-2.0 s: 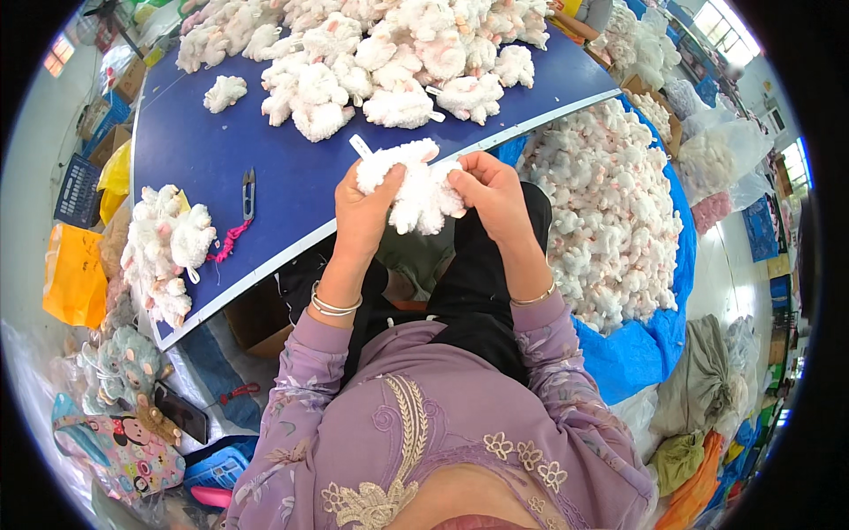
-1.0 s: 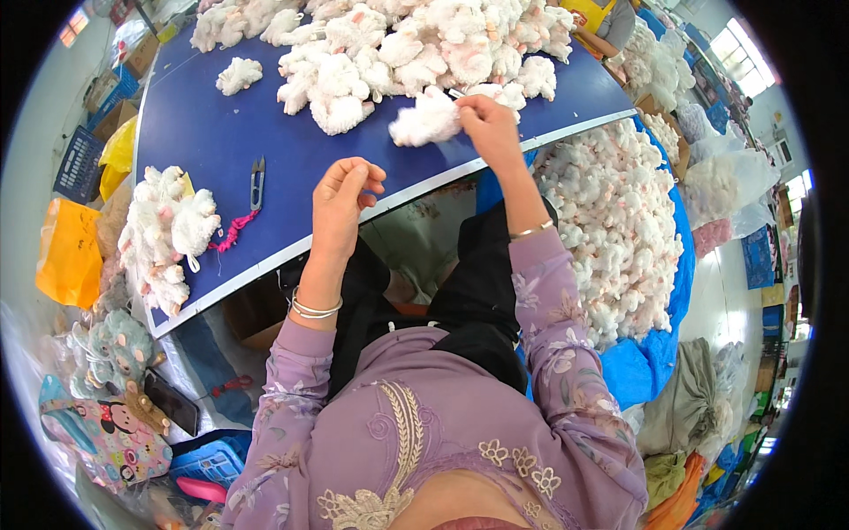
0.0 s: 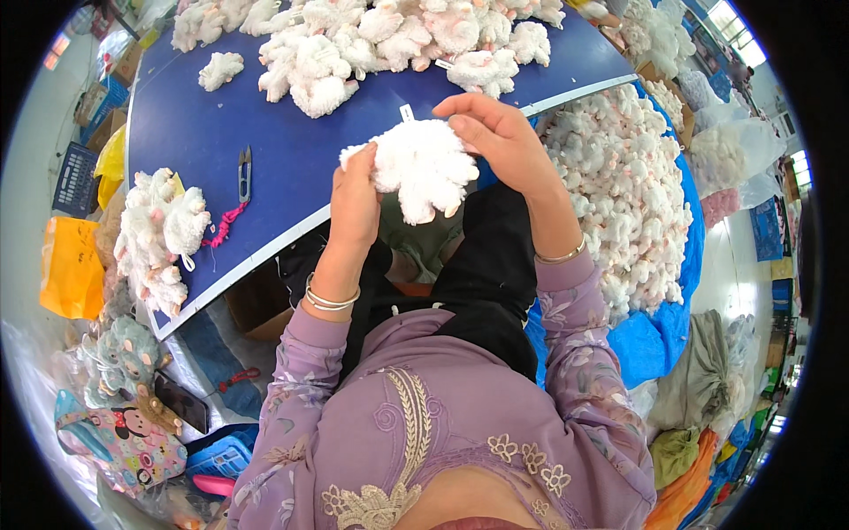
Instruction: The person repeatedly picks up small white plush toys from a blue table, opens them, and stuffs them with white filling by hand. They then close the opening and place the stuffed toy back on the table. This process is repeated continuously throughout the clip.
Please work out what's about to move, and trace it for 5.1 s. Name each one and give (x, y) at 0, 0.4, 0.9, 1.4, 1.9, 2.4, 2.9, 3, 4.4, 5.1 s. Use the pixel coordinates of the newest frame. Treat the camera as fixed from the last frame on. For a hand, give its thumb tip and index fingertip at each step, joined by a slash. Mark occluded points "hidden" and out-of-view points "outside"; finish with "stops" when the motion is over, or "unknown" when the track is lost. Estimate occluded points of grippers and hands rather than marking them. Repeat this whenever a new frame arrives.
small white plush toy: (418, 167) (433, 161) (392, 157) (406, 167) (399, 145) (404, 127) (407, 139) (460, 132) hidden hidden
left hand: (369, 140)/(397, 141) (426, 163)/(427, 161) (393, 152)/(405, 149) (405, 160)/(417, 164) (407, 146)/(406, 129) (409, 128)/(405, 115) (412, 143)/(411, 131) (434, 153)/(431, 141) (94, 391)/(102, 447) (322, 157)/(424, 128)
right hand: (453, 119)/(438, 117) (455, 115)/(445, 117) (446, 173)/(431, 158) (454, 178)/(443, 166) (448, 180)/(459, 171) (434, 172)/(442, 160) (451, 189)/(464, 179) (502, 169)/(514, 164) (515, 175)/(518, 168) (492, 192)/(496, 183)

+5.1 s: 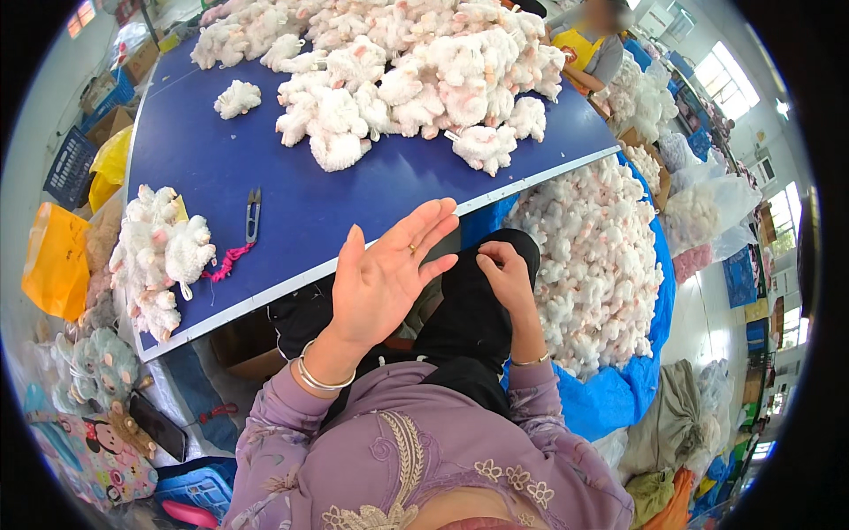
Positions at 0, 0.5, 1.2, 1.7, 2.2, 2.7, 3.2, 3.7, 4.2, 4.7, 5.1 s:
small white plush toy: (338, 139) (338, 139) (340, 125) (363, 165) (407, 219) (406, 225) (407, 225) (409, 231) (411, 220) (402, 215) (411, 210)
left hand: (350, 221)/(439, 204) (357, 207)/(432, 193) (360, 145)/(354, 129) (345, 164)/(357, 158) (367, 198)/(399, 198) (376, 218)/(399, 215) (410, 239)/(407, 219) (387, 214)/(394, 210) (402, 218)/(421, 222) (416, 225)/(412, 208) (415, 222)/(423, 213)
right hand: (480, 258)/(483, 250) (472, 261)/(474, 255) (627, 486)/(602, 486) (609, 492)/(589, 494) (469, 270)/(465, 255) (437, 246)/(444, 221) (436, 251)/(444, 239) (457, 253)/(459, 256) (438, 255)/(447, 239) (436, 259)/(448, 252) (446, 257)/(455, 248)

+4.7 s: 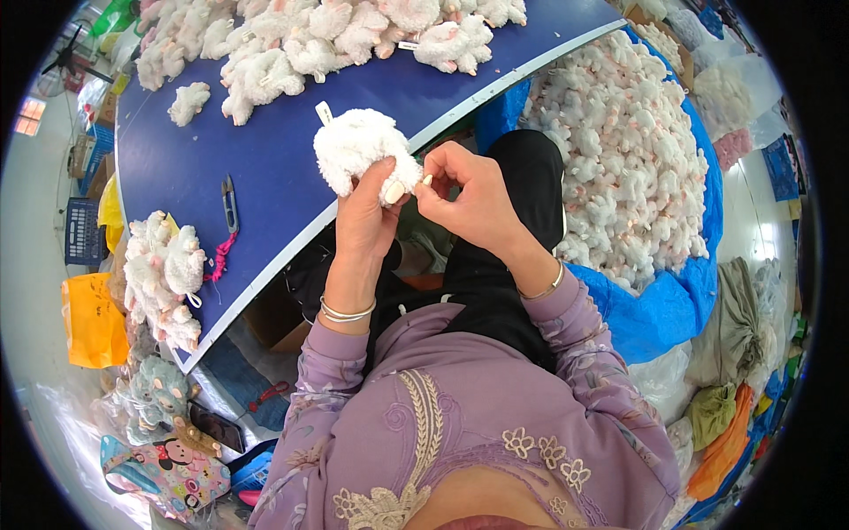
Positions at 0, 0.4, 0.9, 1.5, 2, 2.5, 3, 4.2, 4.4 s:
small white plush toy: (366, 152) (374, 143) (385, 152) (368, 154) (371, 159) (372, 165) (365, 161) stops
left hand: (386, 157)/(382, 140) (383, 155)/(395, 141) (387, 163)/(413, 158) (387, 160)/(395, 143) (392, 161)/(405, 155) (400, 164)/(406, 150) (391, 159)/(387, 139) (396, 160)/(393, 145) (393, 156)/(394, 145)
right hand: (419, 190)/(432, 178) (432, 184)/(440, 171) (436, 210)/(418, 205) (418, 179)/(425, 158) (422, 190)/(418, 166) (423, 180)/(425, 160) (423, 192)/(434, 183) (420, 188)/(432, 168) (415, 195)/(422, 180)

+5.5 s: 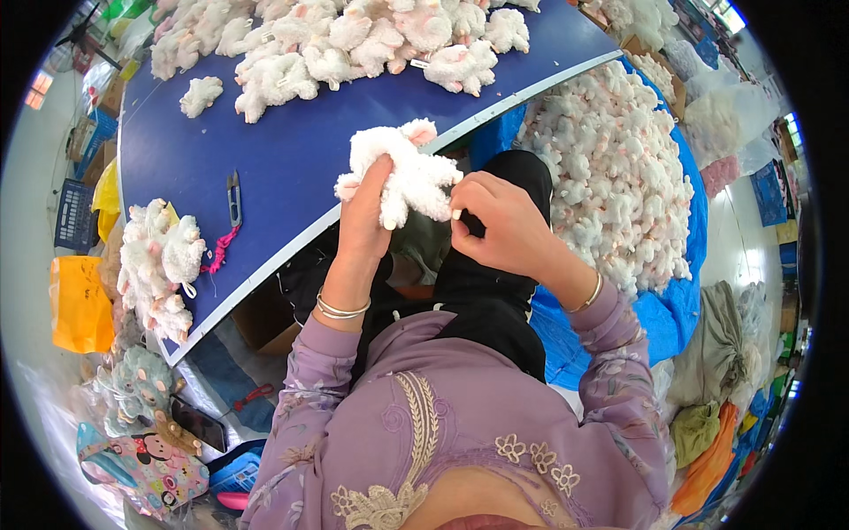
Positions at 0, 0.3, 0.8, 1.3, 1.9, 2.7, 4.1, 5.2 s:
small white plush toy: (401, 171) (418, 172) (428, 179) (418, 186) (428, 174) (417, 176) (420, 195) (437, 198)
left hand: (383, 155)/(401, 142) (402, 162)/(417, 155) (379, 158)/(410, 168) (369, 153)/(406, 152) (446, 222)/(412, 168) (400, 192)/(395, 188) (419, 172)/(415, 192) (415, 187)/(415, 191)
right hand: (458, 223)/(464, 207) (454, 189)/(447, 188) (462, 156)/(445, 168) (449, 169)/(433, 177) (446, 165)/(436, 172) (451, 153)/(453, 179) (428, 205)/(424, 188) (440, 209)/(432, 184)

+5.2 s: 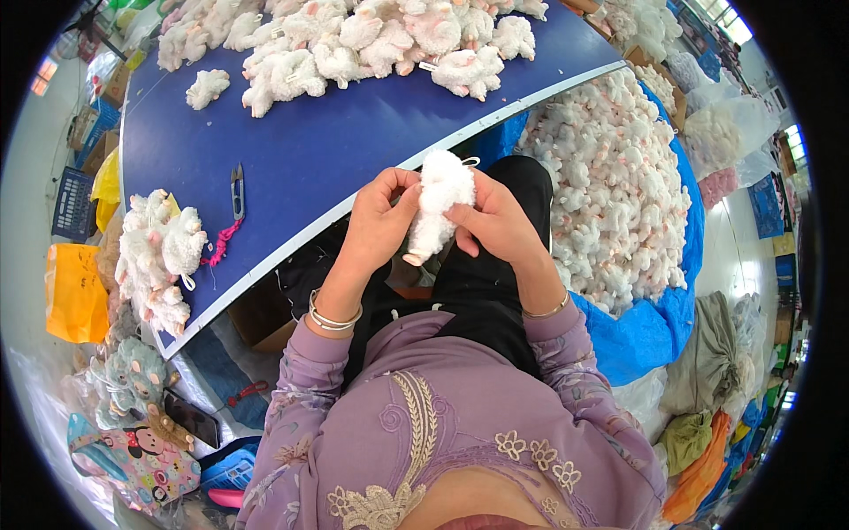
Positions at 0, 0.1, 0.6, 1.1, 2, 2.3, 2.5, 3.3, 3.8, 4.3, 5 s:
small white plush toy: (440, 199) (444, 194) (437, 182) (436, 185) (424, 190) (433, 204) (437, 195) (464, 170) (454, 178) (476, 179) (514, 169)
left hand: (419, 187)/(419, 191) (420, 188)/(416, 188) (422, 207)/(421, 186) (421, 203)/(412, 193) (396, 201)/(402, 191) (421, 190)/(417, 188) (416, 172)/(400, 152) (454, 204)/(440, 175) (431, 201)/(428, 169) (441, 195)/(438, 177) (491, 225)/(504, 203)
right hand: (444, 210)/(436, 185) (451, 204)/(441, 178) (466, 200)/(444, 197) (450, 219)/(436, 186) (449, 193)/(457, 130) (453, 203)/(441, 157) (451, 204)/(447, 171) (467, 168)/(472, 149) (463, 174)/(494, 165) (480, 167)/(503, 170) (512, 154)/(511, 150)

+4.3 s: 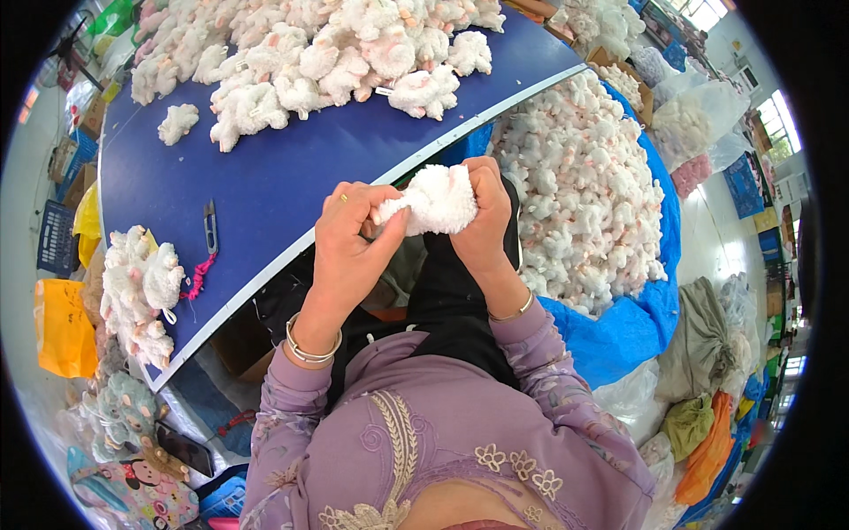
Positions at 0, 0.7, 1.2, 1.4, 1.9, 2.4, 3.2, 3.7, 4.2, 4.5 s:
small white plush toy: (432, 200) (468, 187) (464, 189) (459, 189) (404, 204) (427, 152) (434, 163) (434, 166) (427, 200) (421, 211)
left hand: (399, 219)/(394, 202) (449, 244)/(457, 222) (445, 243)/(442, 219) (428, 228)/(418, 207) (386, 189)/(366, 163) (418, 203)/(388, 171) (437, 202)/(427, 153) (425, 191)/(416, 165) (407, 191)/(408, 174) (411, 203)/(409, 191)
right hand: (437, 187)/(459, 188) (467, 171)/(467, 168) (469, 167)/(464, 165) (474, 151)/(455, 159) (421, 214)/(425, 184) (441, 179)/(471, 173) (440, 174)/(471, 158) (439, 175)/(454, 152) (446, 170)/(438, 156) (442, 172)/(433, 161)

